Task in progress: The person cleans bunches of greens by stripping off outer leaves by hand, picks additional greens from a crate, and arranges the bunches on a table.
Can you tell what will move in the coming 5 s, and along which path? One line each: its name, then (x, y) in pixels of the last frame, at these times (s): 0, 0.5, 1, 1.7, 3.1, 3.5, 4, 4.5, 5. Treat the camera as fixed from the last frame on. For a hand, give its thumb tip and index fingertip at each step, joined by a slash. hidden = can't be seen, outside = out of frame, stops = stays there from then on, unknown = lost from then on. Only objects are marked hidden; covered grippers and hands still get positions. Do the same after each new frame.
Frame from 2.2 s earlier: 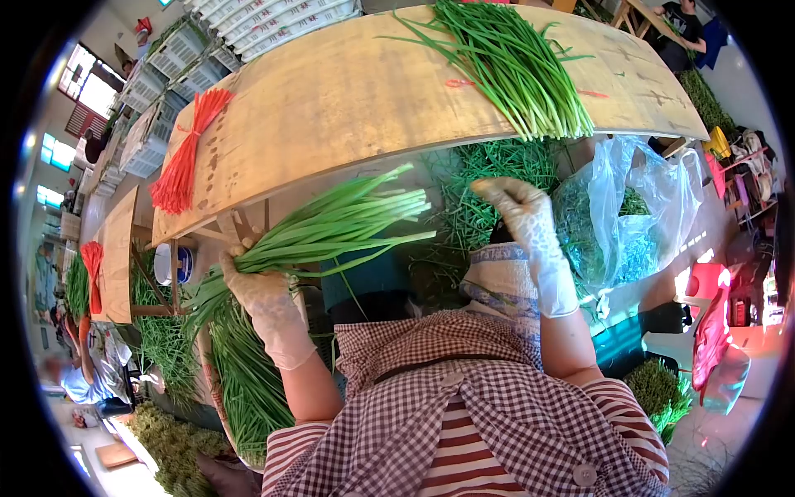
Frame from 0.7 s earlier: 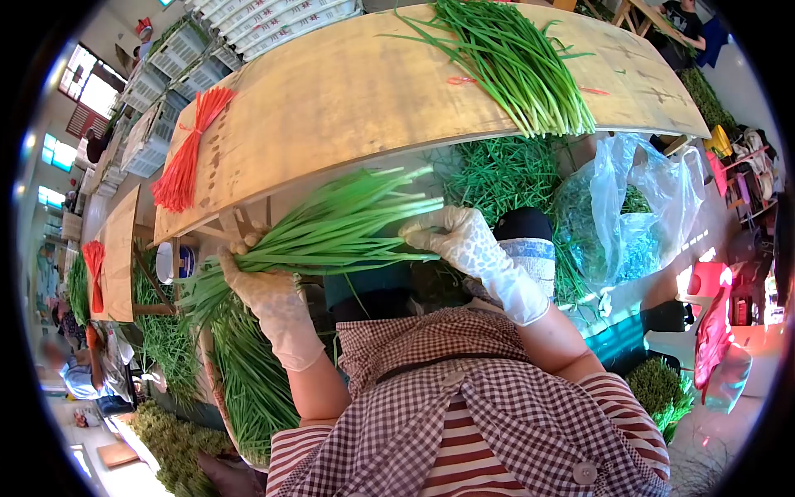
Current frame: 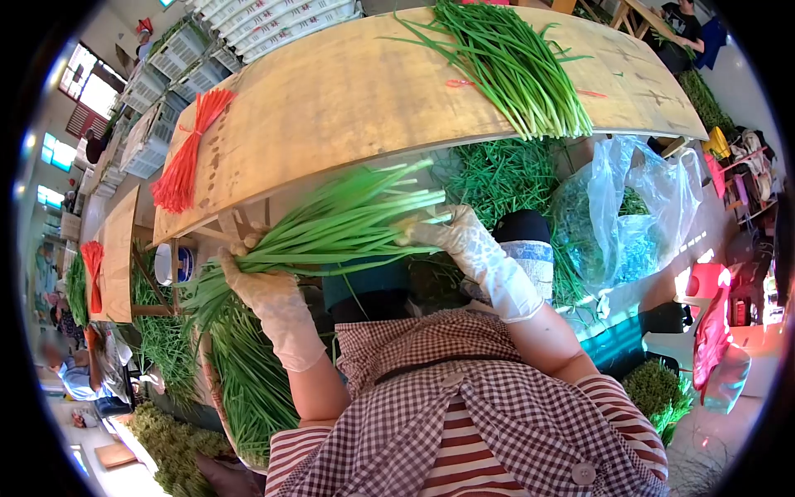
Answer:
bunch of green chives: (320, 232) (322, 232) (319, 230) (303, 224) (302, 268) (317, 265) (312, 265) (306, 254) (307, 250)
left hand: (220, 250)/(241, 256) (220, 248)/(243, 253) (216, 249)/(236, 257) (213, 259)/(226, 262) (206, 260)/(217, 282) (214, 254)/(228, 273) (205, 270)/(223, 285) (202, 262)/(220, 280) (209, 259)/(223, 275)
right hand: (405, 235)/(403, 224) (428, 211)/(417, 204) (423, 256)/(421, 229) (514, 206)/(514, 205) (510, 195)/(518, 174) (418, 227)/(410, 224) (451, 200)/(444, 191) (474, 257)/(457, 266) (414, 249)/(415, 219)

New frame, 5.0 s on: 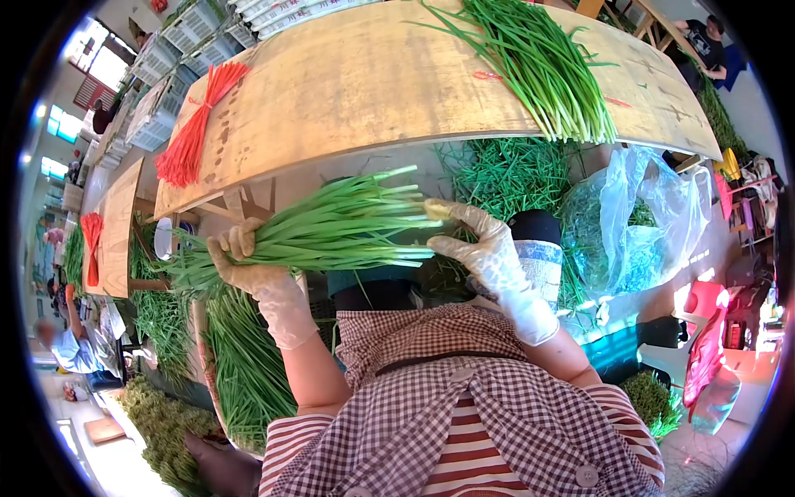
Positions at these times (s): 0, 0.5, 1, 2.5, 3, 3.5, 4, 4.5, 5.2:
bunch of green chives: (317, 234) (321, 239) (302, 234) (311, 212) (513, 252) (344, 11) (355, 119) (364, 119) (362, 125)
left hand: (212, 237)/(226, 256) (216, 233)/(233, 252) (186, 256)/(205, 274) (249, 152)/(254, 161) (255, 146)/(235, 138) (385, 122)/(407, 114) (412, 199)/(412, 172) (426, 218)/(419, 186) (356, 183)/(394, 166)
right hand: (432, 242)/(435, 210) (421, 251)/(420, 238) (535, 197)/(534, 192) (400, 312)/(366, 276) (594, 242)/(590, 218) (447, 105)/(428, 69) (449, 174)/(446, 163) (376, 156)/(384, 144) (422, 199)/(426, 191)

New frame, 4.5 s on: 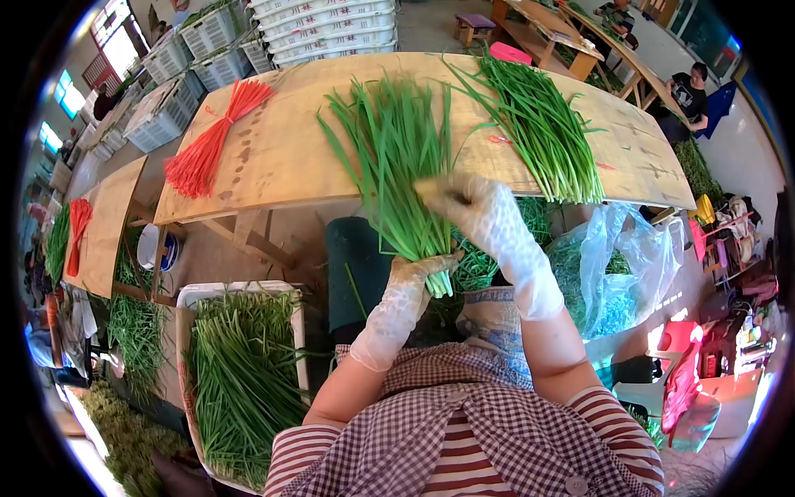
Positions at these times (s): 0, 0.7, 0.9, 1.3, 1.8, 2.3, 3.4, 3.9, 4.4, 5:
bunch of green chives: (401, 168) (402, 173) (402, 169) (403, 168) (406, 171) (406, 173) (368, 158) (408, 177) (414, 163) (415, 160)
left hand: (449, 262)/(442, 234) (393, 225)/(423, 214) (398, 229)/(417, 218) (394, 216)/(414, 208) (435, 243)/(434, 215) (443, 241)/(433, 222) (408, 211)/(406, 203) (397, 244)/(404, 241) (441, 228)/(454, 210) (462, 207)/(471, 204)
right hand: (425, 205)/(426, 195) (458, 246)/(463, 239) (420, 255)/(430, 253) (507, 314)/(502, 305) (470, 265)/(469, 255) (447, 261)/(453, 248) (471, 267)/(473, 260) (456, 229)/(442, 233) (443, 268)/(441, 255) (526, 273)/(519, 220)

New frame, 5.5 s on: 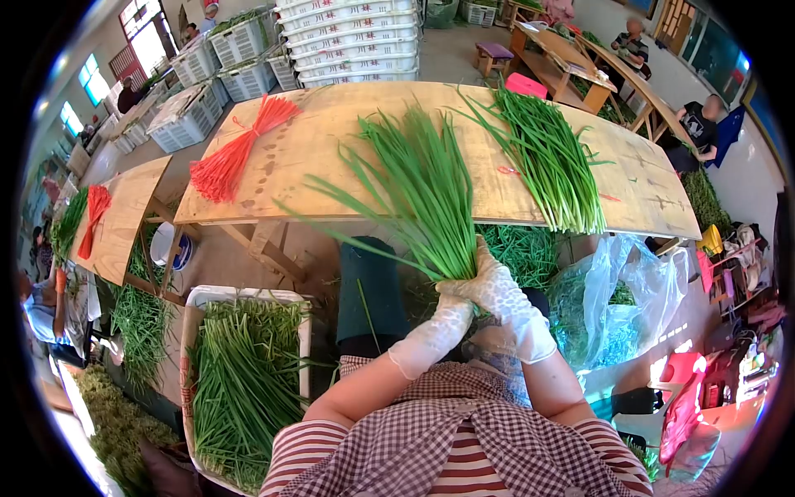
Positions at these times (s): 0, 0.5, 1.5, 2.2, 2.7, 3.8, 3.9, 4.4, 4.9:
bunch of green chives: (425, 193) (421, 200) (420, 208) (422, 213) (438, 243) (544, 158) (534, 156) hidden hidden
bunch of green chives: hidden hidden hidden hidden hidden hidden hidden (242, 369) (273, 364)
left hand: (449, 267)/(460, 258) (376, 220)/(380, 216) (345, 167)/(348, 159) (312, 179)/(308, 174) (328, 212)/(315, 173) (342, 320)/(330, 295) (337, 341)/(319, 318) (243, 371)/(211, 368) (242, 364)/(218, 357)
right hand: (444, 284)/(478, 238) (467, 292)/(493, 248) (476, 304)/(500, 255) (481, 306)/(501, 257) (504, 349)/(503, 312) (566, 184)/(590, 172) (562, 172)/(591, 150) (271, 375)/(265, 336) (264, 332)/(266, 323)

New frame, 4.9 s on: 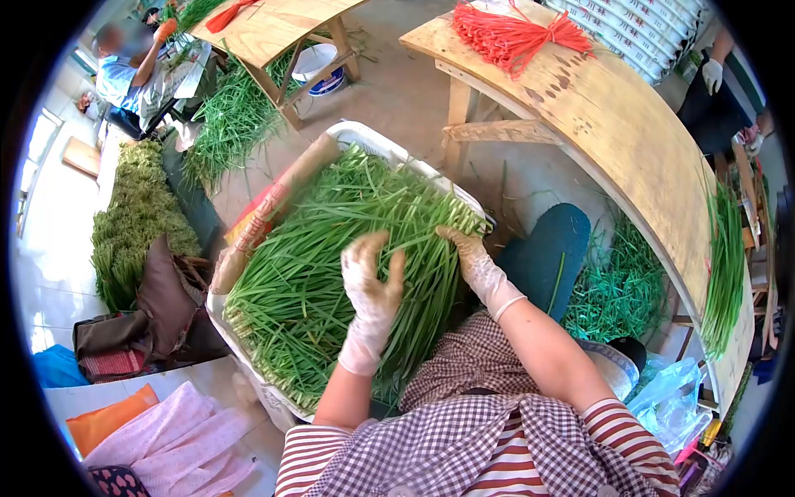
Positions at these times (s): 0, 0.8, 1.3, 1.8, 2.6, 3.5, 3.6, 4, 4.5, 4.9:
bunch of green chives: (420, 267) (723, 75) (680, 213) (698, 218) (767, 174) hidden (701, 305) (656, 322) (634, 303) (654, 312)
left hand: (406, 255)/(384, 230) (399, 274)/(396, 254) (635, 295)/(642, 305) (731, 218)/(717, 186) unknown

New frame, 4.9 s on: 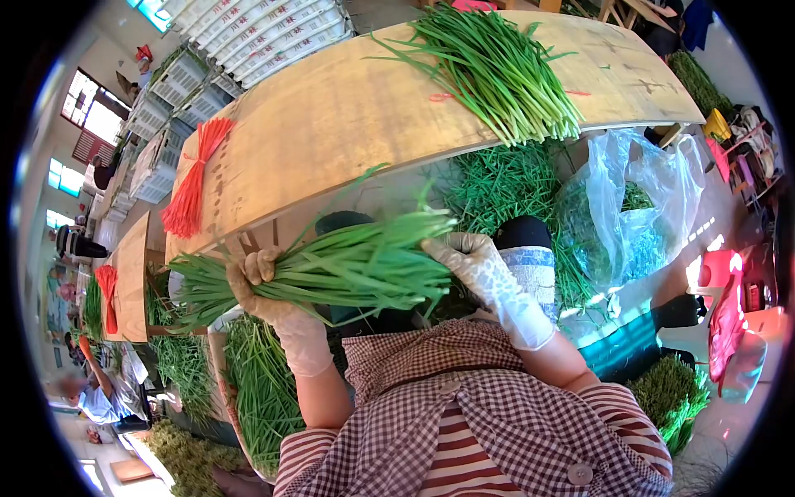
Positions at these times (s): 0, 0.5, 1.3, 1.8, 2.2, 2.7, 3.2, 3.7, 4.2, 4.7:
bunch of green chives: (333, 267) (332, 277) (326, 285) (321, 274) (332, 253) (336, 257) (337, 262) (330, 265) (326, 272) (335, 268)
left hand: (230, 268)/(244, 276) (234, 271)/(251, 286) (231, 275)/(246, 286) (241, 277)/(254, 279) (253, 272)/(266, 269) (254, 263)/(271, 268) (256, 258)/(273, 263) (244, 272)/(258, 271) (247, 270)/(263, 278) (255, 275)/(267, 271)
right hand: (427, 248)/(422, 248) (437, 245)/(442, 212) (452, 231)/(447, 207) (485, 210)/(476, 199) (403, 249)/(412, 221) (414, 233)/(418, 223) (443, 223)/(446, 214) (426, 228)/(425, 201) (430, 244)/(429, 231) (407, 247)/(405, 209)

